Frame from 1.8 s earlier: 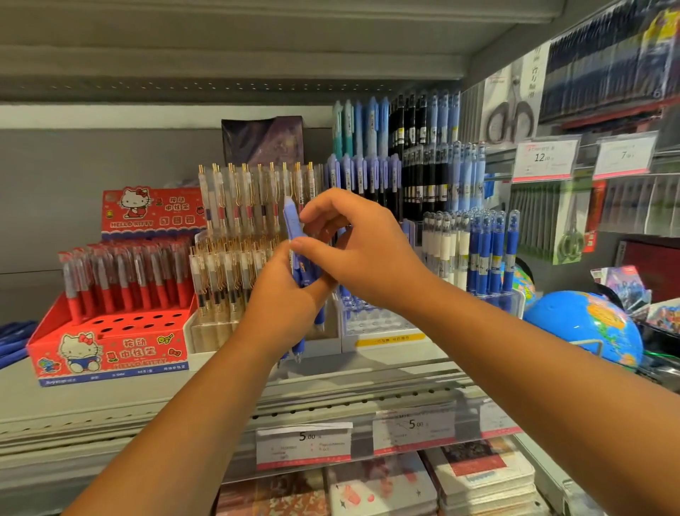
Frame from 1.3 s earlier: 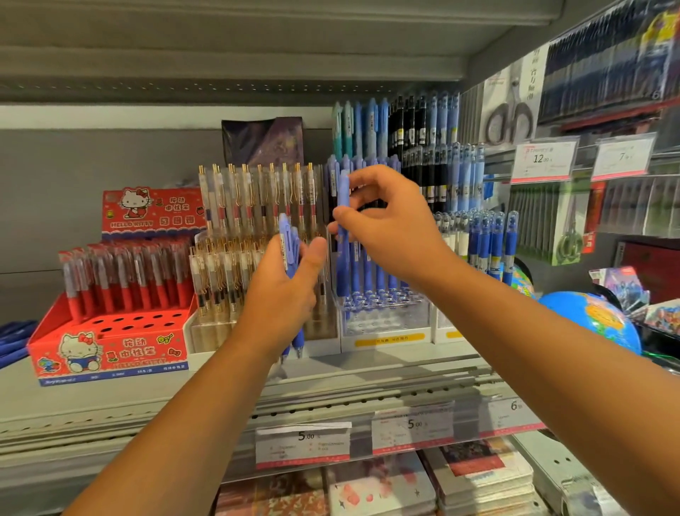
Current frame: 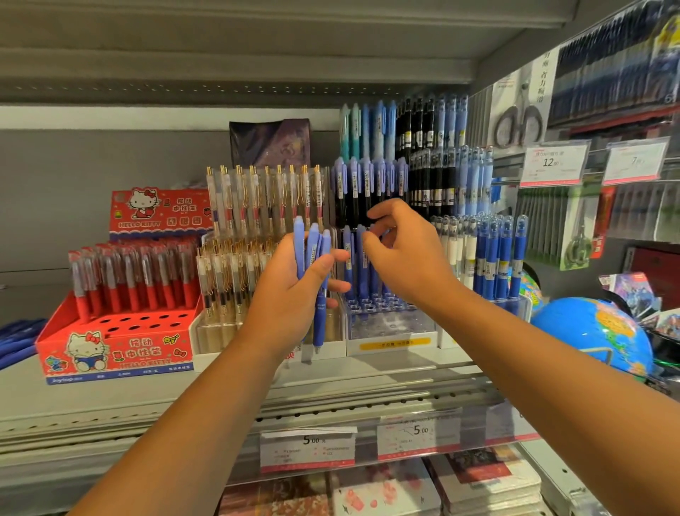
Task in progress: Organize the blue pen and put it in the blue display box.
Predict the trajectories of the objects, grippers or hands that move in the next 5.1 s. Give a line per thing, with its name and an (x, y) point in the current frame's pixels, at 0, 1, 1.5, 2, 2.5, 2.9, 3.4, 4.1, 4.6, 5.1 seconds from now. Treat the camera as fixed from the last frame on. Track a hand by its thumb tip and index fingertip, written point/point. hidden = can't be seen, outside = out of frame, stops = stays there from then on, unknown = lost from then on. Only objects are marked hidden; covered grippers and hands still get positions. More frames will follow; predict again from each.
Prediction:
blue gel pen: (322, 285) (370, 252) (384, 257) (376, 265) stops
blue gel pen: hidden (308, 272) (312, 267) (323, 282) (326, 281) (347, 276) (396, 230) (389, 265) stops
blue gel pen: (302, 271) (297, 270) (301, 267) (313, 275) (314, 275) (325, 278) (324, 272) (339, 293) (339, 295) (364, 276)
left hand: (327, 249)/(330, 230) (320, 244)/(323, 240) (321, 263)/(331, 262) (331, 259)/(338, 242) (335, 259)/(342, 238) (340, 262)/(357, 246) (334, 260)/(336, 263) (351, 280)/(352, 262) (351, 279)/(343, 252) (370, 281)/(359, 247)
right hand: (364, 227)/(367, 214) (379, 203)/(386, 193) (385, 215)/(392, 206) (378, 236)/(377, 225) (333, 246)/(331, 227) (354, 243)/(355, 225) (401, 197)/(408, 176) (388, 242)/(394, 228) (352, 239)/(358, 236) (370, 238)/(376, 223)

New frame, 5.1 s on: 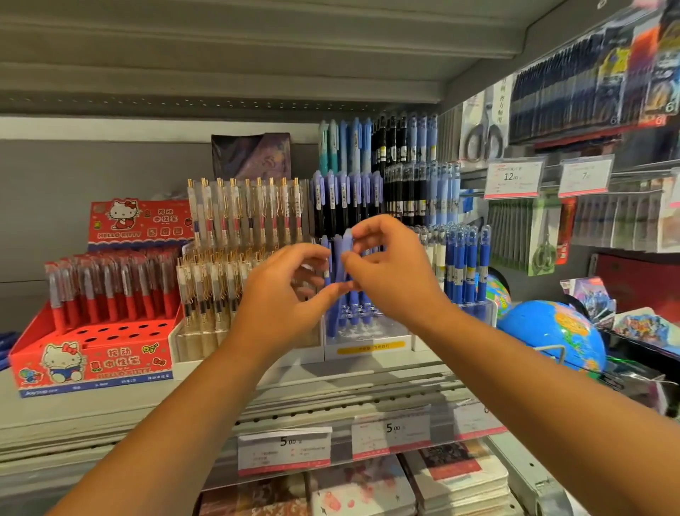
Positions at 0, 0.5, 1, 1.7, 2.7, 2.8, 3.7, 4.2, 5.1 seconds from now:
blue gel pen: (339, 283) (386, 252) (376, 270) (377, 261) hidden hidden hidden hidden hidden
bunch of blue gel pens: (5, 349) (5, 349) (5, 349) (5, 349) (5, 349) (5, 349) (13, 368) (36, 372) (20, 343)
left hand: (345, 288)/(334, 256) (344, 278)/(339, 217) (342, 277)/(338, 218) (341, 278)/(338, 218) outside outside (4, 348)/outside outside outside
right hand: (344, 247)/(349, 233) (386, 221)/(385, 207) (377, 247)/(381, 236) (375, 263)/(381, 221) outside outside (18, 338)/(17, 339) (34, 345)/(51, 344) outside

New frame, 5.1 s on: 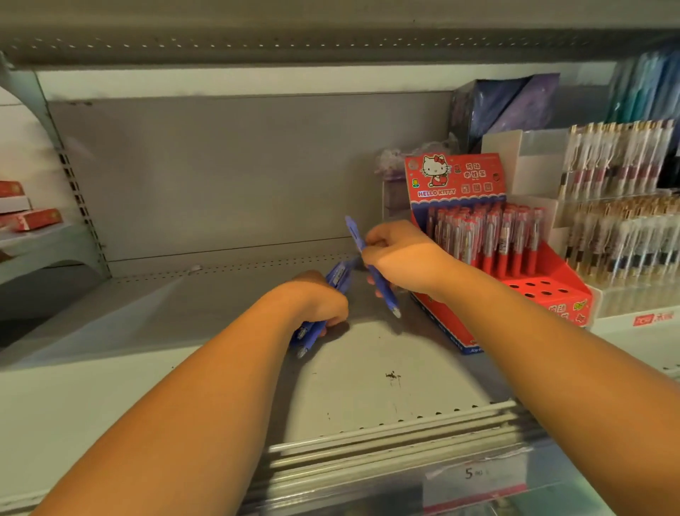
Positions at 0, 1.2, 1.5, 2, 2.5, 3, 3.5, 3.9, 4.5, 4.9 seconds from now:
bunch of blue gel pens: (324, 305) outside outside outside outside outside outside outside outside outside
blue gel pen: (373, 267) outside outside outside outside outside outside outside outside outside
left hand: (327, 319)/(326, 317) outside outside outside outside outside outside outside outside outside
right hand: (371, 256)/(370, 269) outside outside outside outside outside outside outside outside outside

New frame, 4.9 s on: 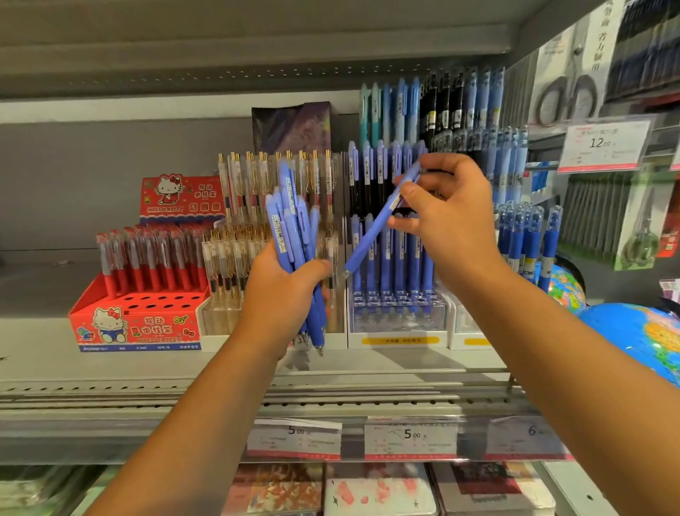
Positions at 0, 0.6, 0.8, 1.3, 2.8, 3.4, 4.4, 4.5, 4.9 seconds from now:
bunch of blue gel pens: (301, 257) (311, 263) (316, 265) (325, 266) (317, 272) stops
blue gel pen: (384, 216) (358, 263) (358, 265) hidden (359, 261) stops
blue gel pen: hidden hidden hidden (347, 266) (373, 260) hidden (373, 261) stops
blue gel pen: hidden hidden hidden hidden hidden (347, 267) (397, 241) (393, 250) (388, 260)
left hand: (323, 259)/(316, 251) (341, 260)/(331, 245) (349, 265)/(335, 251) (352, 269)/(348, 254) (343, 267)/(338, 249) (358, 275)/(352, 249) (344, 268)/(340, 253) (344, 272)/(341, 257) (347, 268)/(350, 266)
right hand: (407, 184)/(418, 162) (362, 236)/(356, 212) (367, 243)/(355, 214) (353, 242)/(352, 225) (373, 238)/(371, 210) (350, 242)/(358, 218) (387, 207)/(406, 187) (383, 214)/(396, 200) (390, 227)/(392, 221)

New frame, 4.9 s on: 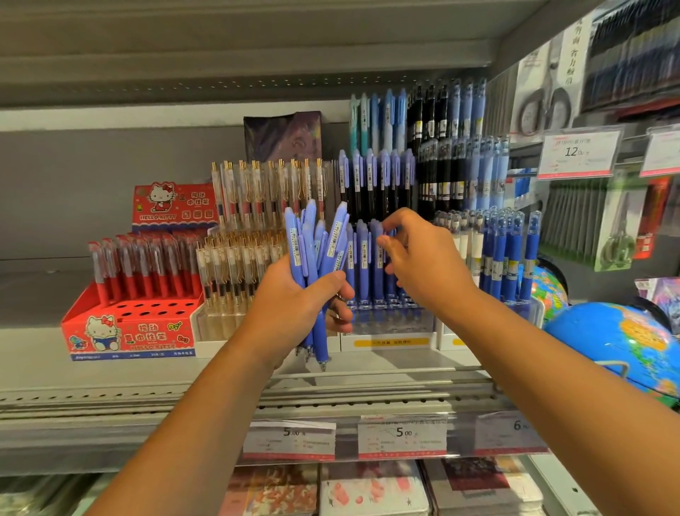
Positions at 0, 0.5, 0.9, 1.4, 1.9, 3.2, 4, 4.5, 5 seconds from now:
blue gel pen: hidden hidden (345, 281) (401, 241) (394, 266) hidden (392, 266) stops
blue gel pen: (328, 261) (332, 261) (336, 267) (328, 263) (332, 265) (372, 255) (407, 259) (407, 265) hidden
left hand: (339, 272)/(341, 271) (344, 273)/(353, 252) (351, 276)/(353, 258) (339, 269)/(339, 270) (338, 268)/(336, 274) (339, 267)/(339, 249) (334, 261)/(334, 279) (344, 272)/(344, 272) (350, 271)/(352, 262)
right hand: (380, 232)/(381, 227) (343, 246)/(345, 229) (354, 260)/(365, 243) (416, 200)/(420, 179) (395, 236)/(393, 219) (394, 225)/(393, 202) (420, 236)/(405, 208) (430, 254)/(407, 218) (347, 258)/(351, 252)

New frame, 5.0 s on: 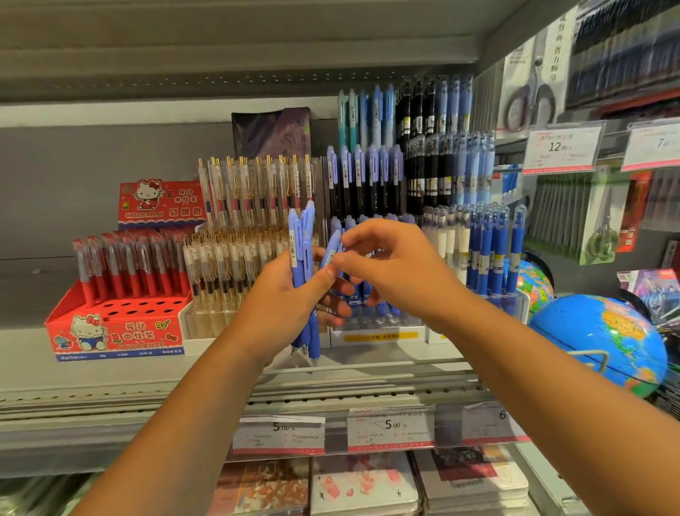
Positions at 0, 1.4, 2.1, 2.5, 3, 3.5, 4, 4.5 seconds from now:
bunch of blue gel pens: (304, 277) (301, 276) (301, 279) (296, 276) (308, 279) (295, 268) stops
blue gel pen: (325, 271) (409, 245) (409, 258) (408, 261) hidden hidden hidden hidden
blue gel pen: hidden hidden hidden (304, 283) (320, 277) (336, 268) (356, 251) (337, 265)
left hand: (337, 267)/(340, 258) (321, 250)/(330, 266) (319, 248)/(330, 272) (305, 261)/(325, 266) (328, 261)/(343, 257) (307, 248)/(325, 253) (301, 248)/(319, 253) (297, 248)/(319, 249)
right hand: (334, 253)/(338, 247) (416, 206)/(406, 188) (424, 238)/(408, 204) (394, 227)/(391, 213) (320, 247)/(333, 242) (357, 226)/(351, 224) (375, 208)/(371, 190) (336, 232)/(331, 215)

